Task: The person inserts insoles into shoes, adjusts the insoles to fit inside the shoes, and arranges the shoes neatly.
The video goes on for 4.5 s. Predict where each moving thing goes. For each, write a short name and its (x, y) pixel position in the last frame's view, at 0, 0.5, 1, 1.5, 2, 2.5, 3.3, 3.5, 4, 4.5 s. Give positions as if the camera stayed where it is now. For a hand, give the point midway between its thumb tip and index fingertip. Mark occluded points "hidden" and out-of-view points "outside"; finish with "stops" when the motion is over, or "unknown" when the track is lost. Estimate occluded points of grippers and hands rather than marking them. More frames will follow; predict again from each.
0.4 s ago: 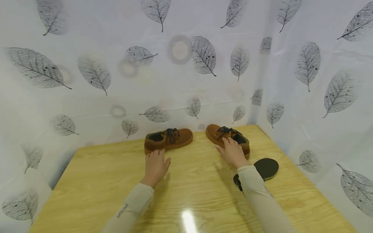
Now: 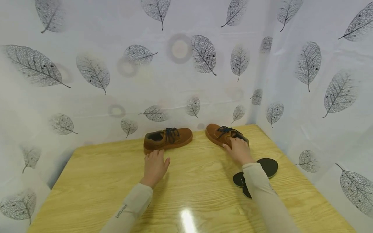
brown lace-up shoe: (224, 137) (225, 138) (225, 138) (225, 139) (221, 140) (215, 148) (197, 157) (194, 158) (192, 160) (192, 166)
left hand: (166, 155) (167, 156) (178, 158) (188, 159) (198, 160) (198, 158) (187, 161) (185, 161) (181, 162) (179, 162)
right hand: (226, 142) (234, 146) (235, 144) (238, 143) (232, 144) (229, 153) (205, 169) (201, 172) (196, 177) (198, 165)

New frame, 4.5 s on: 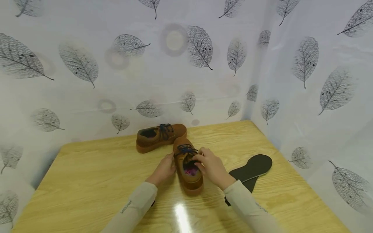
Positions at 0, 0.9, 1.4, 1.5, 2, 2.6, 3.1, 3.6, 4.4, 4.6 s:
brown lace-up shoe: (188, 166) (192, 168) (193, 167) (193, 167) (195, 166) (194, 167) (192, 167) (191, 167) (193, 180) (193, 180)
black insole: (252, 169) (252, 169) (252, 169) (252, 169) (252, 169) (248, 171) (246, 171) (248, 169) (205, 158) (199, 162)
left hand: (174, 160) (188, 155) (187, 156) (186, 156) (187, 155) (183, 154) (178, 154) (178, 154) (192, 157) (194, 160)
right hand: (193, 163) (189, 156) (194, 156) (194, 156) (201, 155) (255, 161) (253, 162) (252, 156) (204, 156) (198, 160)

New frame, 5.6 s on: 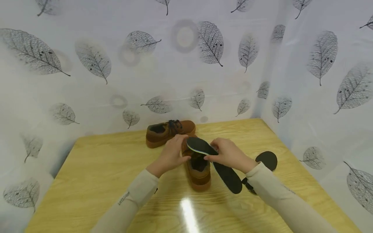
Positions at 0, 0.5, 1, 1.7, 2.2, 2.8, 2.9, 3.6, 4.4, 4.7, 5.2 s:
brown lace-up shoe: (198, 170) (199, 168) (199, 172) (193, 168) (192, 165) (194, 165) (195, 164) (193, 168) (196, 165) (196, 170) (196, 172)
black insole: (217, 162) (231, 178) (223, 181) (205, 175) (200, 173) (204, 181) (206, 183) (202, 175) (201, 178) (200, 169) (200, 168)
left hand: (190, 148) (196, 158) (195, 155) stops
right hand: (207, 155) (220, 165) (213, 167) (201, 160) (198, 157) (195, 171) (198, 173) (196, 164) (198, 172) (198, 164) (196, 163)

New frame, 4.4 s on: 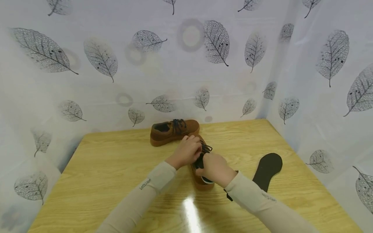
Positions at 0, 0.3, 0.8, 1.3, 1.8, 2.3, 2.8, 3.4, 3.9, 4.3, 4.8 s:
brown lace-up shoe: (199, 164) (199, 170) (200, 173) (199, 167) (200, 171) (200, 174) (200, 172) (199, 171) (200, 170) (200, 171) (190, 154)
black insole: (204, 177) (203, 168) (203, 167) (201, 162) (199, 166) (196, 166) (198, 163) (197, 165) (197, 164) stops
left hand: (200, 153) (199, 153) (200, 153) (199, 153) (199, 153) (200, 153) (198, 153) (199, 153) (199, 153) (199, 154) (179, 144)
right hand: (201, 172) (201, 164) (200, 162) (203, 172) (201, 162) (198, 162) (200, 168) (199, 170) (201, 171) (199, 170) (186, 152)

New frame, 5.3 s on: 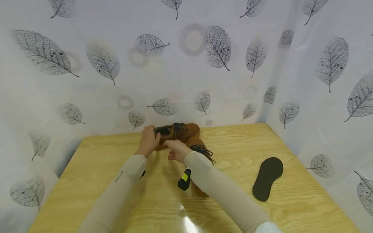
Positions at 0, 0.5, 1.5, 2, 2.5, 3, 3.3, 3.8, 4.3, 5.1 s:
brown lace-up shoe: (177, 133) (177, 133) (169, 141) (165, 152) (166, 165) (168, 166) stops
left hand: (156, 130) (156, 129) (156, 144) (156, 156) (158, 169) (159, 168) (159, 168) (158, 160) stops
right hand: (165, 145) (169, 142) (169, 144) (169, 152) (173, 167) (176, 166) (175, 167) (213, 146) (262, 165) (267, 165)

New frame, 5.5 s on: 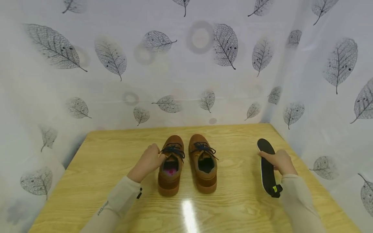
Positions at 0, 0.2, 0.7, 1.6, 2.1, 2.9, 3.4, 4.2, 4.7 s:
brown lace-up shoe: (171, 164) (171, 165) (168, 169) (168, 178) (168, 176) (165, 177) (165, 173) (164, 178) (165, 178)
black insole: (268, 168) (240, 158) (189, 179) (185, 179) (180, 177) (174, 178) (170, 175) (173, 181) (168, 176)
left hand: (161, 156) (162, 154) (160, 154) (174, 166) (171, 160) stops
right hand: (264, 157) (235, 146) (183, 163) (180, 172) (178, 170) (171, 167) (169, 156) (167, 173) (166, 168)

